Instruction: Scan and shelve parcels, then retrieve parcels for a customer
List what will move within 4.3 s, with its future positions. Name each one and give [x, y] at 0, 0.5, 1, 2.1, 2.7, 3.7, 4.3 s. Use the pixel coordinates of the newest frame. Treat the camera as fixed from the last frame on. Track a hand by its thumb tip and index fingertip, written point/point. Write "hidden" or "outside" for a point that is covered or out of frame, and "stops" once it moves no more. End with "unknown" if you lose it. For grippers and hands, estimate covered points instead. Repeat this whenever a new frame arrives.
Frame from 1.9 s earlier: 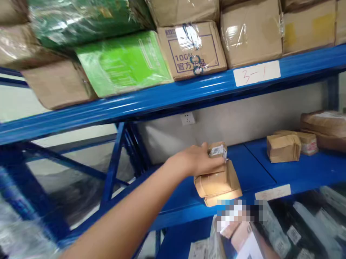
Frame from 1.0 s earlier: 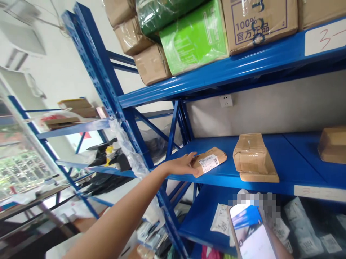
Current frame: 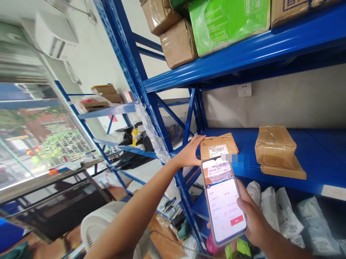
smartphone: [224, 199] [225, 199] [225, 198] [229, 218] [225, 222] [226, 204] [227, 204]
left hand: [208, 162]/[207, 136] [208, 163]/[207, 136] [208, 163]/[207, 136] [205, 163]/[206, 145] stops
right hand: [233, 197]/[224, 177] [235, 197]/[226, 176] [235, 196]/[228, 175] outside/[223, 193] outside/[218, 197] [229, 240]/[219, 180] [226, 247]/[219, 182]

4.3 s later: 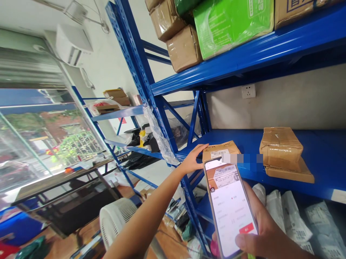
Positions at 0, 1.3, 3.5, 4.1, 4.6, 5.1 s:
smartphone: [231, 206] [232, 206] hidden hidden [238, 224] [236, 225]
left hand: [209, 165]/[210, 145] [207, 164]/[208, 141] [205, 157]/[210, 150] [205, 157]/[210, 150] [207, 161]/[210, 149] [208, 162]/[210, 150]

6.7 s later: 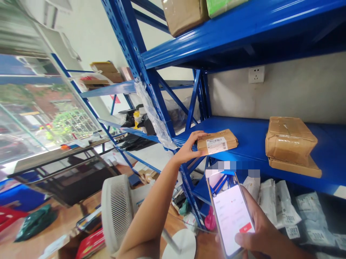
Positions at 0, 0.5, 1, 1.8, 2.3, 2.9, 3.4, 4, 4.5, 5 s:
smartphone: [230, 210] [236, 202] [240, 198] [237, 198] [236, 200] [220, 186] [222, 187] [221, 188] [223, 184] [228, 181]
small cardboard parcel with barcode label: [217, 142] [223, 140] [225, 140] [222, 140] [216, 142] [218, 139] [219, 139] [216, 135] stops
left hand: [206, 152]/[206, 134] [218, 145]/[219, 144] [222, 143]/[220, 143] [224, 144]/[225, 143] [203, 153]/[203, 129] [206, 151]/[205, 131] [205, 152]/[205, 130] [204, 153]/[202, 127] stops
right hand: [234, 244]/[223, 191] [240, 231]/[230, 184] [242, 224]/[233, 182] [241, 220]/[231, 182] [241, 221]/[230, 180] [223, 208]/[219, 167] [224, 209]/[221, 164] [223, 213]/[220, 164] [212, 224]/[223, 164] [224, 216]/[229, 162]

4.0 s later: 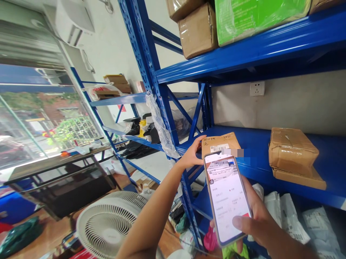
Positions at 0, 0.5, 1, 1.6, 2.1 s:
smartphone: [228, 198] [229, 194] [234, 191] [257, 195] [257, 192]
right hand: [232, 223]/[225, 174] [220, 236]/[228, 174] [232, 227]/[234, 171] [260, 216]/[260, 176] [261, 214]/[260, 179]

